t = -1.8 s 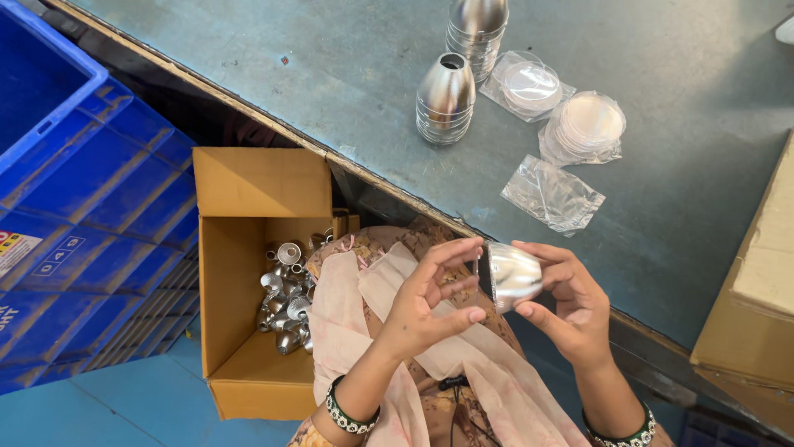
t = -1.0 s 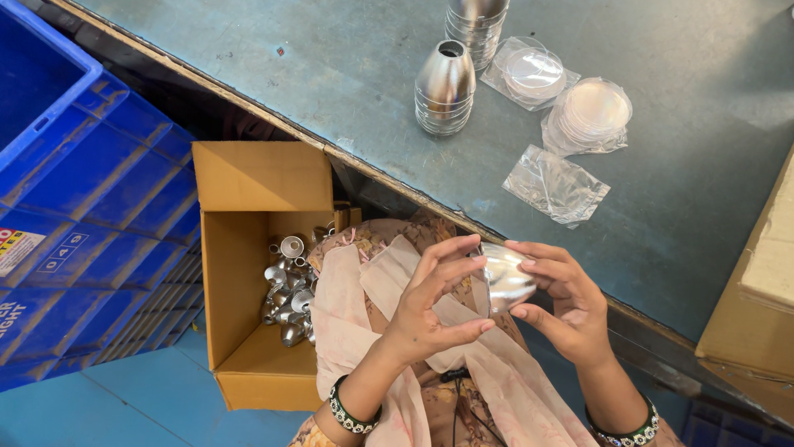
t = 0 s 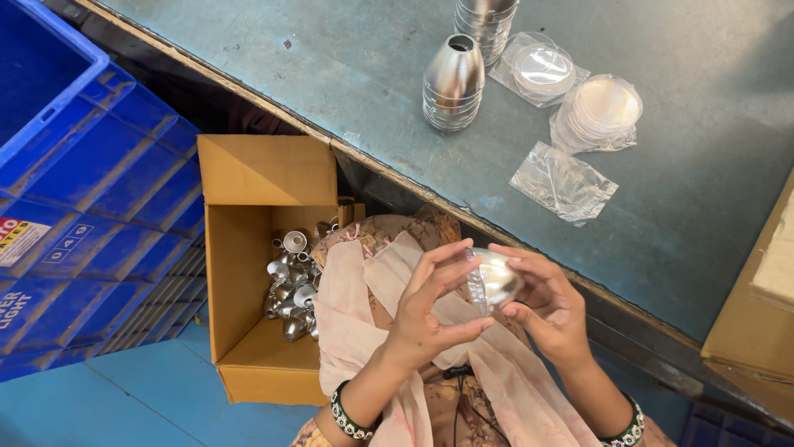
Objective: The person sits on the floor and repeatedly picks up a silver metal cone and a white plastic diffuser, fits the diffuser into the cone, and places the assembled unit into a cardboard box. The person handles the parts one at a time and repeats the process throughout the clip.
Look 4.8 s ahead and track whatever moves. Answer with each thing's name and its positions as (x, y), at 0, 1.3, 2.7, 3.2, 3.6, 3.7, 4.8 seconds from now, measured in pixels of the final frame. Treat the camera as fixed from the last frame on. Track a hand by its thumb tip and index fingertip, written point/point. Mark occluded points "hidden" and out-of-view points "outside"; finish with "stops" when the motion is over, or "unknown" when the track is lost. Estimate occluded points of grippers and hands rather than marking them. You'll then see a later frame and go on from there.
silver reflector cone: (495, 281) (498, 274) (262, 278) (266, 322) (255, 321) stops
clear plastic diffuser disc: (478, 284) (495, 303) (287, 270) hidden hidden hidden hidden
left hand: (488, 326)/(478, 262) (485, 314)/(489, 276) (276, 273)/(266, 268) (300, 324)/(276, 325) (305, 318)/(284, 311) (316, 328)/(295, 318) (339, 338)/(327, 325)
right hand: (501, 310)/(510, 260) (500, 306)/(499, 290) (537, 331)/(520, 295) unknown

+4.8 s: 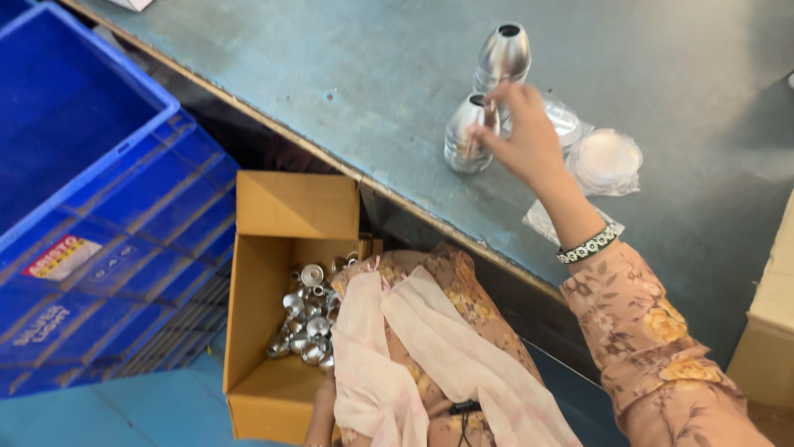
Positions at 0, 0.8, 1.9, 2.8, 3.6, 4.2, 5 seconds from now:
silver reflector cone: (471, 120) (635, 239) (607, 240) (575, 253) (516, 294) (518, 313) (500, 303)
clear plastic diffuser disc: (561, 122) (561, 122) (585, 206) (500, 291) (496, 292) (497, 308) (493, 301)
left hand: (355, 372)/(344, 358) (563, 169)/(583, 143) (593, 238)/(593, 166) (518, 322)/(506, 257) (503, 335)/(499, 263) (494, 347)/(498, 275) (501, 337)/(501, 281)
right hand: (473, 128)/(491, 95) (699, 250)/(658, 255) (671, 261)/(645, 243) (613, 271)/(567, 241) (525, 323)/(529, 276) (514, 347)/(520, 298) (508, 329)/(512, 272)

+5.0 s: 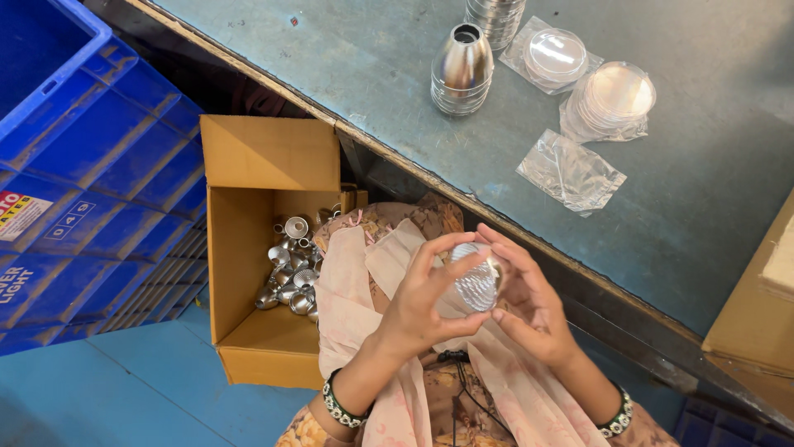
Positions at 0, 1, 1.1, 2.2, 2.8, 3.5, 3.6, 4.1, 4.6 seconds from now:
silver reflector cone: (481, 276) (501, 274) (501, 274) (480, 291) (461, 267) (401, 252) (301, 242) (306, 325) hidden
clear plastic diffuser disc: (474, 277) (502, 291) (502, 291) (479, 299) (464, 282) (397, 254) (302, 244) (306, 325) hidden
left hand: (482, 315)/(484, 258) (489, 302)/(487, 255) (488, 302)/(486, 256) (477, 292)/(476, 261) (459, 287)/(456, 255) (388, 254)/(387, 234) (294, 251)/(290, 245) (302, 322)/(288, 325) (302, 310)/(290, 315)
right hand: (490, 308)/(496, 247) (500, 301)/(503, 281) (499, 299)/(504, 282) (484, 286)/(490, 270) (485, 286)/(485, 248) (455, 291)/(463, 237) (447, 282)/(455, 236) (430, 286)/(423, 281) (443, 269)/(435, 262)

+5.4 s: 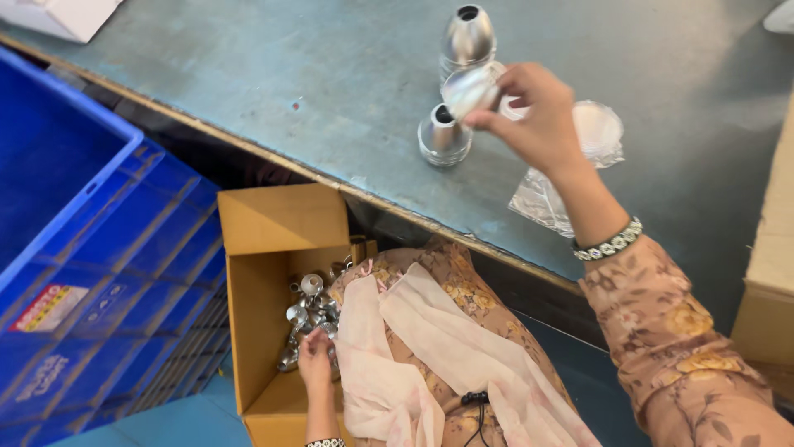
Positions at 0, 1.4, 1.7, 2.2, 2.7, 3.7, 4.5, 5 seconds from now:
silver reflector cone: (471, 92) (585, 208) (584, 208) (578, 205) (547, 257) (534, 269) (528, 282) (526, 294)
clear plastic diffuser disc: hidden (538, 108) (536, 112) (550, 201) (533, 260) (519, 271) (528, 291) (528, 302)
left hand: (326, 334)/(320, 326) (524, 128)/(545, 84) (520, 130)/(540, 90) (563, 240)/(564, 174) (545, 307)/(549, 243) (536, 319)/(531, 249) (522, 304)/(504, 252) (516, 312)/(508, 268)
right hand: (468, 117)/(498, 89) (635, 220)/(609, 213) (629, 221)/(608, 215) (592, 234)/(611, 186) (569, 271)/(554, 228) (547, 283)/(539, 241) (549, 293)/(530, 245) (523, 298)/(524, 285)

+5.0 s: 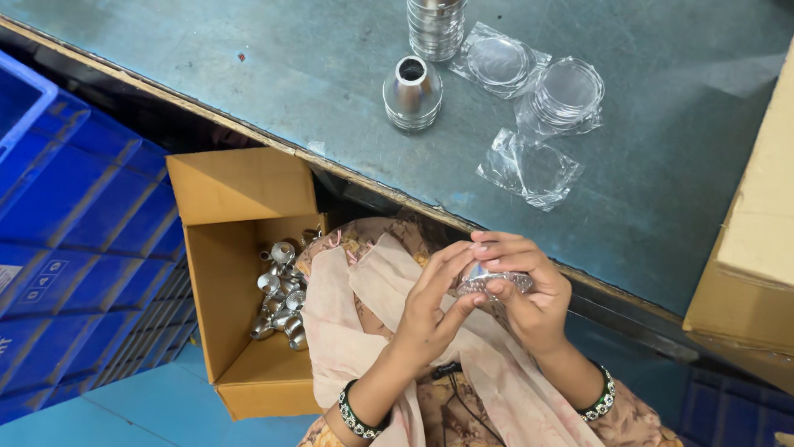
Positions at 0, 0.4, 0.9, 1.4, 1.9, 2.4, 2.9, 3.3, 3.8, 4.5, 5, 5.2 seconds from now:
silver reflector cone: (493, 276) (457, 264) (461, 279) (293, 276) (317, 352) hidden hidden hidden hidden hidden hidden hidden
clear plastic diffuser disc: (494, 286) (458, 280) (462, 291) (293, 277) (317, 352) hidden hidden hidden hidden hidden hidden hidden
silver reflector cone: outside outside outside outside outside outside outside outside outside (606, 191) (612, 190) (614, 189)
clear plastic diffuser disc: (499, 60) (499, 60) (499, 60) (499, 60) (499, 60) (499, 60) (499, 60) (499, 60) (499, 60) (517, 61) (572, 51) (591, 152)
left hand: (481, 296)/(475, 250) (466, 281)/(453, 251) (472, 290)/(468, 264) (280, 281)/(278, 277) (311, 348)/(299, 354) (298, 324)/(286, 327) (289, 285)/(282, 278) (371, 276)/(364, 262) (385, 270)/(379, 256) (514, 89)/(535, 36) (579, 95)/(599, 20) (595, 193)/(597, 112)
right hand: (489, 282)/(490, 268) (498, 271)/(495, 260) (480, 286)/(479, 270) (475, 265)/(478, 234) (554, 207)/(542, 208) (540, 199)/(543, 190) (501, 104)/(510, 81) (444, 5)/outside outside (624, 214)/(611, 214) (622, 211)/(612, 208) (623, 218)/(618, 195)

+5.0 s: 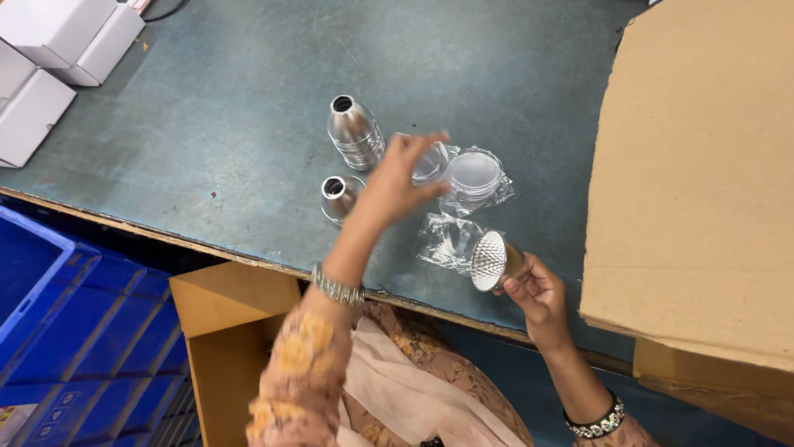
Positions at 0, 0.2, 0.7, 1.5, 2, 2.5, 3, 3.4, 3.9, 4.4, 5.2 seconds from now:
silver reflector cone: (496, 261) (495, 261) (478, 299) (404, 341) (394, 338) (390, 345) (394, 346) (378, 346) (383, 347) (391, 351) (371, 358)
clear plastic diffuser disc: (428, 161) (439, 243) (403, 292) (385, 336) (384, 342) (388, 346) (391, 347) (389, 346) (400, 355) (407, 366) (388, 370)
left hand: (447, 191)/(443, 136) (449, 276)/(441, 210) (382, 297)/(383, 277) (382, 362)/(382, 307) (390, 382)/(375, 313) (387, 386)/(379, 321) (395, 382)/(384, 318) (411, 379)/(392, 343) (393, 369)/(377, 325) (402, 376)/(385, 337) (388, 375)/(378, 350)
right hand: (506, 279)/(504, 275) (508, 285)/(506, 263) (523, 311)/(481, 299) (418, 374)/(416, 322) (408, 369)/(408, 317) (412, 375)/(404, 328) (407, 377)/(402, 329) (395, 376)/(392, 322) (402, 357)/(403, 324) (391, 375)/(397, 356) (395, 372)/(402, 353)

